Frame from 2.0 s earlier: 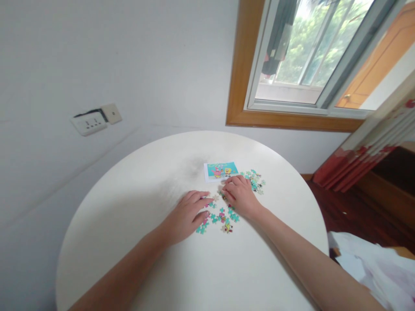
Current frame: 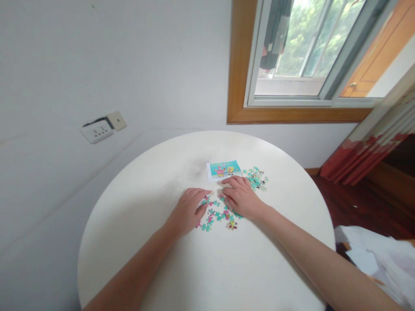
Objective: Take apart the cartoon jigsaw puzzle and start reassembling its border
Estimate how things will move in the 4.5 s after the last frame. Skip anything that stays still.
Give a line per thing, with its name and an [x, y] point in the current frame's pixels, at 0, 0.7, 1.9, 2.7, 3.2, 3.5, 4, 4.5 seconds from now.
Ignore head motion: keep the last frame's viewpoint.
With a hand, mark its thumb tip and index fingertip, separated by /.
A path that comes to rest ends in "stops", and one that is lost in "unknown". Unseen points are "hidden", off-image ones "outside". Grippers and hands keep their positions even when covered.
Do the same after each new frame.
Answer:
left hand: [205, 204]/[212, 194] [205, 203]/[212, 194] [200, 206]/[206, 202] [185, 207]/[190, 204] [197, 206]/[203, 200] [198, 206]/[207, 201] [197, 204]/[208, 196] [210, 196]/[211, 189]
right hand: [226, 197]/[222, 197] [232, 195]/[222, 192] [226, 205]/[218, 203] [233, 196]/[222, 191] [231, 198]/[220, 194] [234, 195]/[224, 190] [244, 187]/[236, 184] [236, 192]/[228, 189]

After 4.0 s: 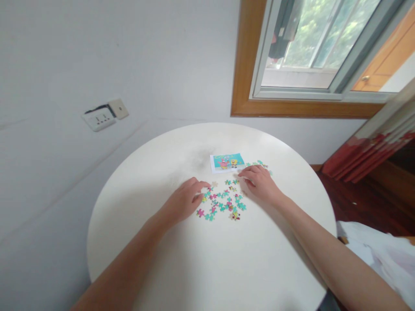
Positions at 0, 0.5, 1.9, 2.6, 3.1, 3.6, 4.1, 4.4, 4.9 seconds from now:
left hand: [200, 194]/[211, 188] [213, 187]/[214, 181] [211, 176]/[212, 177] [211, 188]/[214, 190] [210, 197]/[213, 198] [206, 209]/[212, 209] [200, 214]/[204, 212] [198, 216]/[206, 210] [201, 212]/[210, 207]
right hand: [247, 180]/[239, 177] [238, 185]/[231, 181] [247, 179]/[239, 177] [248, 195]/[242, 192] [249, 195]/[243, 193] [247, 191]/[243, 190] [237, 201]/[227, 201] [239, 202]/[230, 201] [241, 194]/[233, 198]

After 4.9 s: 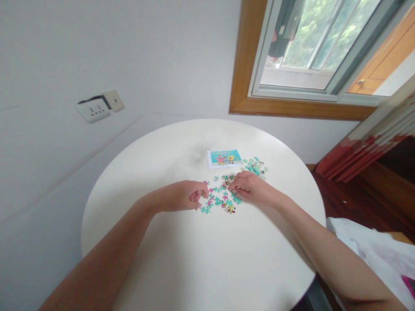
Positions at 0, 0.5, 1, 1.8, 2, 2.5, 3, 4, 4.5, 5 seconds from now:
left hand: [197, 205]/[206, 201] [193, 199]/[202, 198] [192, 200]/[202, 199] [191, 199]/[202, 198] [191, 199]/[201, 198] [189, 208]/[197, 206] [195, 207]/[200, 203] [197, 198]/[202, 199] [212, 192]/[216, 190] [212, 192]/[216, 189]
right hand: [237, 189]/[228, 193] [236, 202]/[227, 202] [238, 212]/[236, 212] [237, 204]/[230, 201] [234, 215]/[231, 209] [235, 210]/[232, 214] [236, 209]/[235, 211] [232, 186]/[225, 185] [223, 191]/[223, 187] [226, 187]/[225, 189]

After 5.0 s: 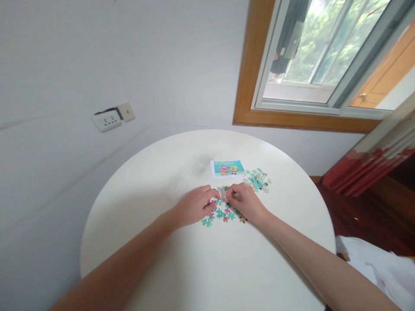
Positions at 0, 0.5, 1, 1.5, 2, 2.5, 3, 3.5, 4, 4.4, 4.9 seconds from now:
left hand: [215, 203]/[218, 200] [214, 203]/[218, 201] [205, 195]/[212, 191] [200, 192]/[205, 189] [201, 192]/[205, 189] [199, 193]/[202, 194] [197, 204]/[206, 201] [191, 218]/[201, 213] stops
right hand: [229, 198]/[228, 201] [231, 190]/[228, 192] [252, 195]/[244, 194] [257, 199]/[248, 202] [256, 200]/[249, 204] [253, 202]/[247, 202] [224, 203]/[215, 201] [228, 203]/[218, 202] [230, 203]/[220, 202] [232, 205]/[221, 205] [236, 207]/[223, 209]

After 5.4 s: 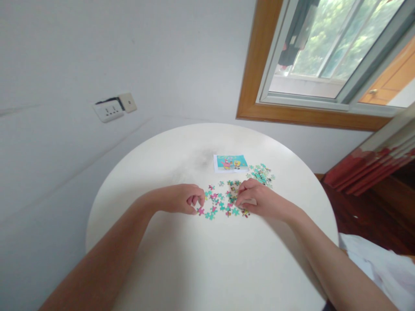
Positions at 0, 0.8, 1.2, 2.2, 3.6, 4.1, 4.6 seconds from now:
left hand: [193, 213]/[201, 208] [194, 213]/[201, 208] [199, 205]/[202, 203] [202, 193]/[204, 193] [226, 218]/[231, 186] [225, 202]/[226, 182] [241, 210]/[240, 188]
right hand: [242, 206]/[235, 209] [240, 200]/[236, 200] [242, 196]/[236, 196] [248, 188]/[242, 188] [237, 199]/[233, 199] [232, 191]/[225, 177] [252, 172]/[248, 166]

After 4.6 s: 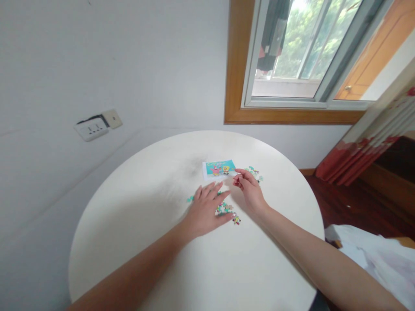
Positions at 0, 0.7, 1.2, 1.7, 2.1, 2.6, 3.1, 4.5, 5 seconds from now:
pile of multicoloured inner puzzle pieces: [217, 206] [208, 202] [189, 189] [184, 186] [178, 192] [178, 190] [176, 187] [168, 191] [168, 191]
pile of turquoise border puzzle pieces: [252, 175] [252, 175] [252, 175] [252, 175] [252, 175] [252, 175] [247, 178] [220, 209] [221, 215]
left hand: [232, 216]/[230, 193] [227, 204]/[226, 199] [200, 189]/[199, 187] [198, 182]/[198, 182] [213, 196]/[219, 192] [212, 192]/[212, 191] [193, 183]/[193, 183] [199, 189]/[207, 185] [200, 190]/[207, 186]
right hand: [239, 177]/[236, 171] [238, 177]/[234, 173] [232, 180]/[228, 177] [215, 193]/[211, 182] [235, 175]/[234, 169] [257, 162]/[255, 158] [246, 171]/[244, 165] [212, 223]/[209, 205] [213, 220]/[208, 204]

